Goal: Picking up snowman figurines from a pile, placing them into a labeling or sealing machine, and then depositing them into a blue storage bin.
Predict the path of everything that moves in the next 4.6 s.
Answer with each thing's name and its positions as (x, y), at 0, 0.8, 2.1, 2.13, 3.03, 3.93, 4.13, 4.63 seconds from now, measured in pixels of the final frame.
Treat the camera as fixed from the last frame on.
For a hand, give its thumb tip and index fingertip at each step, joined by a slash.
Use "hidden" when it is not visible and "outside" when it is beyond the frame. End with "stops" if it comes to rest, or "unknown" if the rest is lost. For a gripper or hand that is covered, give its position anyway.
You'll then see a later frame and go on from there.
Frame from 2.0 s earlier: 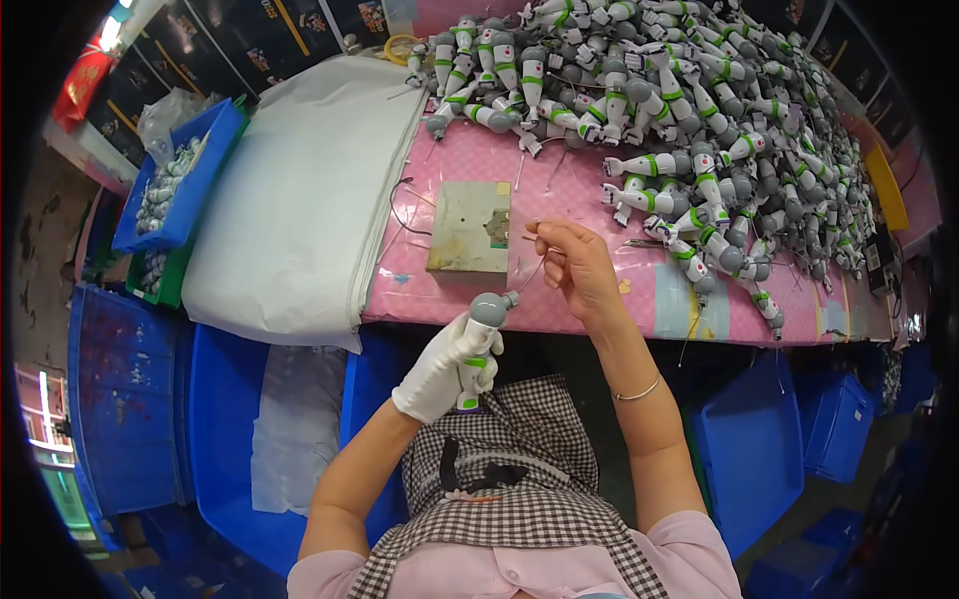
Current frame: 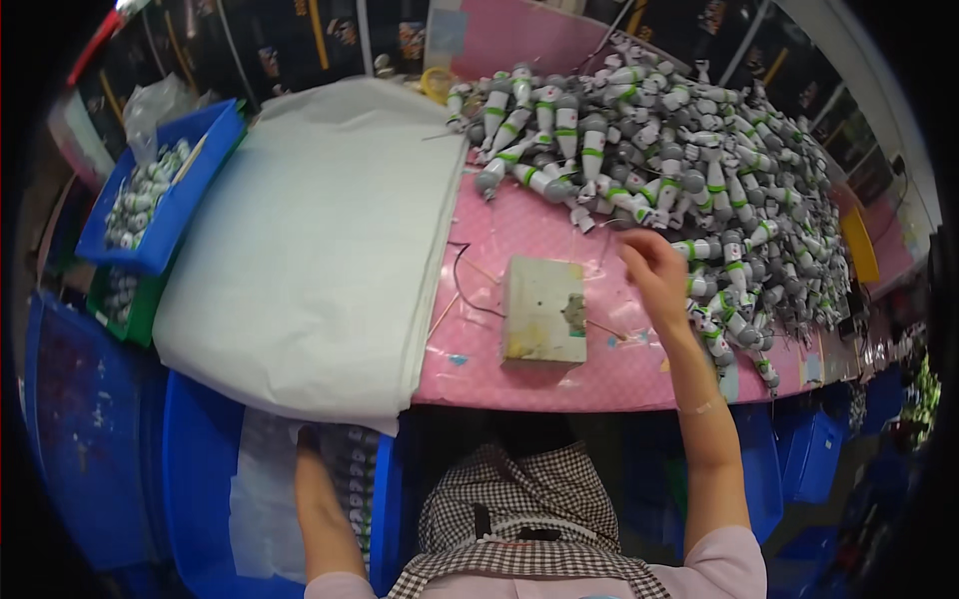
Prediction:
white and green toy arm with gray ball joint: (538, 180) (568, 272) (505, 397) (501, 396) (467, 341) (472, 347) (493, 372) (522, 423)
thin wooden stick: (605, 329) (605, 329) hidden hidden (548, 354) hidden hidden hidden
left hand: (297, 397)/(295, 393) (590, 303)/(617, 249) (512, 355)/(572, 366) (510, 359)/(561, 362) (505, 349)/(478, 340) (465, 336)/(514, 317) (497, 352)/(551, 349) (547, 399)/(574, 405)
right hand: (624, 251)/(623, 239) (641, 257)/(614, 275) (623, 288)/(604, 271) (623, 295)/(604, 279) (549, 355)/(552, 349) (610, 312)/(610, 303) (608, 295)/(592, 280) (609, 307)/(595, 305)

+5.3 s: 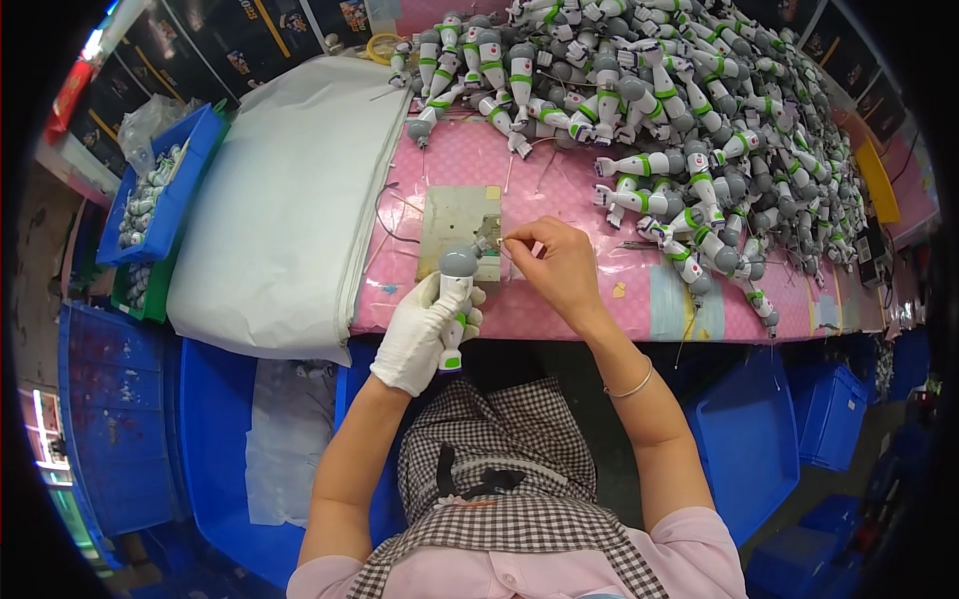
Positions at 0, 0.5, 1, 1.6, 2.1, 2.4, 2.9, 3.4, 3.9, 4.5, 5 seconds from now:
white and green toy arm with gray ball joint: (454, 304) (457, 320) (456, 298) (259, 369) hidden hidden hidden hidden hidden hidden hidden
white and green toy arm with gray ball joint: (432, 114) (432, 114) (432, 114) (432, 114) (432, 114) (432, 114) (369, 135) (436, 272) (454, 334) (471, 348) (456, 303)
left hand: (465, 281)/(471, 282) (483, 324)/(481, 311) (459, 266)/(476, 272) (250, 359)/(251, 360) (329, 367)/(330, 365) (307, 394)/(307, 393) (281, 285)/(277, 262) (376, 244)/(409, 212) (409, 281)/(473, 285) (479, 321)/(488, 322) (467, 273)/(475, 274)
right hand: (511, 237)/(514, 237) (519, 242)/(516, 242) (514, 242)/(519, 245) (603, 222)/(595, 197) (658, 266)/(656, 257) (491, 142)/(481, 123) (362, 165)/(365, 134) (487, 335)/(471, 286) (527, 237)/(506, 228) (518, 245)/(509, 245) (510, 243)/(512, 240)

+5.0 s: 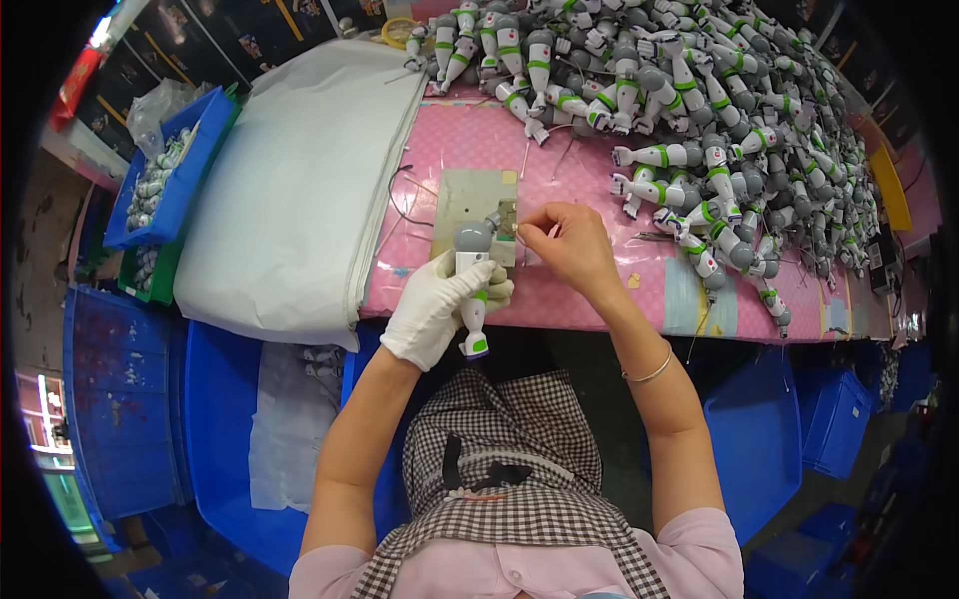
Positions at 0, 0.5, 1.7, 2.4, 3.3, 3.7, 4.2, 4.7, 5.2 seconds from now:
white and green toy arm with gray ball joint: (474, 286) (464, 294) (435, 259) (437, 260) (262, 381) hidden hidden hidden hidden
white and green toy arm with gray ball joint: (515, 105) (515, 105) (515, 105) (515, 105) (515, 105) (515, 105) (515, 105) (522, 129) (452, 228)
thin wooden stick: hidden hidden (455, 267) (475, 248) hidden hidden (564, 229) stops
left hand: (486, 256)/(494, 258) (460, 256)/(480, 258) (442, 252)/(433, 252) (441, 259)/(425, 250) (250, 372)/(252, 367) (315, 381)/(314, 388) (320, 373)/(315, 385) (264, 285)/(258, 273) (422, 207)/(429, 185)
right hand: (529, 229)/(531, 226) (542, 200)/(537, 195) (474, 266)/(473, 257) (475, 268)/(476, 259) (583, 212)/(586, 201) (591, 218)/(597, 204) (562, 152)/(568, 128) (552, 142)/(555, 144) (564, 255)/(564, 224)

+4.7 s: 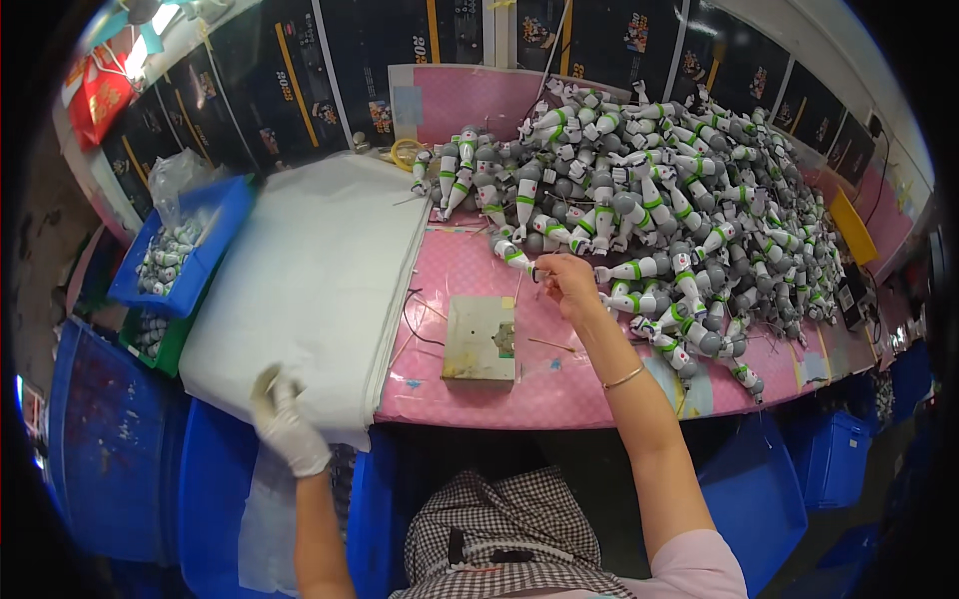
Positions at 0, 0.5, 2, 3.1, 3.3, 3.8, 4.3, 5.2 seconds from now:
white and green toy arm with gray ball joint: (514, 256) (460, 345) (445, 377) (460, 445) (461, 447) (460, 446) (459, 445) (397, 444)
thin wooden stick: (550, 344) (550, 342) (473, 365) (468, 424) (473, 424) (471, 420) (471, 427) (557, 334)
left hand: (284, 381)/(277, 369) (436, 328)/(440, 308) (448, 386)/(427, 372) (480, 431)/(476, 436) (482, 432)/(478, 437) (484, 431)/(477, 437) (478, 426)/(477, 441) (347, 421)/(402, 406)
right hand: (538, 265)/(540, 266) (554, 365)/(552, 339) (472, 375)/(474, 369) (483, 428)/(474, 418) (484, 433)/(479, 420) (483, 431)/(477, 418) (483, 435)/(476, 420) (563, 336)/(561, 326)

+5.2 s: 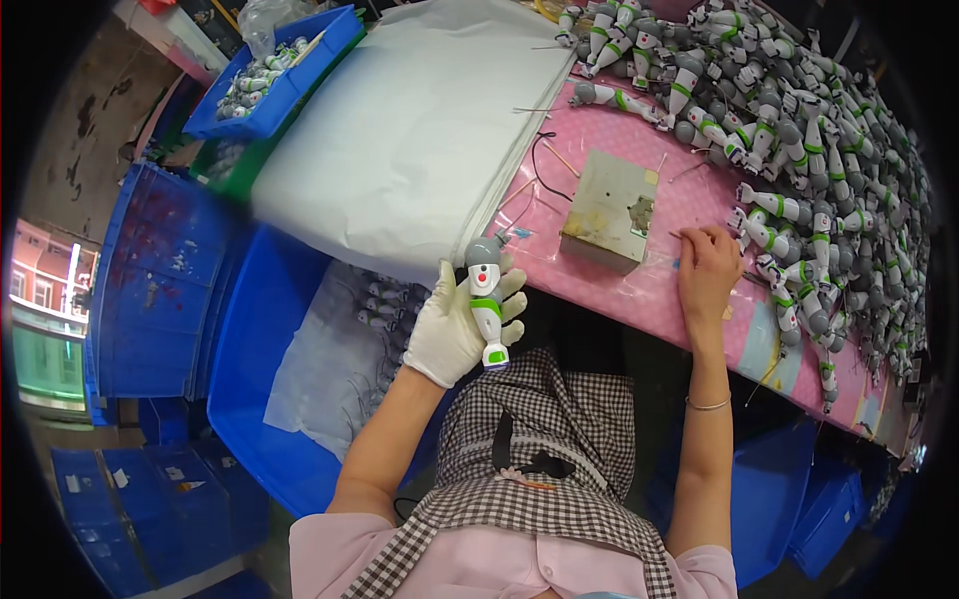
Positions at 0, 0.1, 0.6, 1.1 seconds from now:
white and green toy arm with gray ball joint: (485, 301) (484, 301) (517, 289) (556, 296)
thin wooden stick: (682, 237) (687, 231) (686, 234) (605, 297)
left hand: (434, 262)/(503, 259) (433, 260)/(503, 258) (505, 276)/(513, 258) (567, 300)/(541, 282)
right hand: (690, 241)/(692, 230) (695, 237)/(697, 227) (693, 239)/(699, 237) (607, 302)/(611, 293)

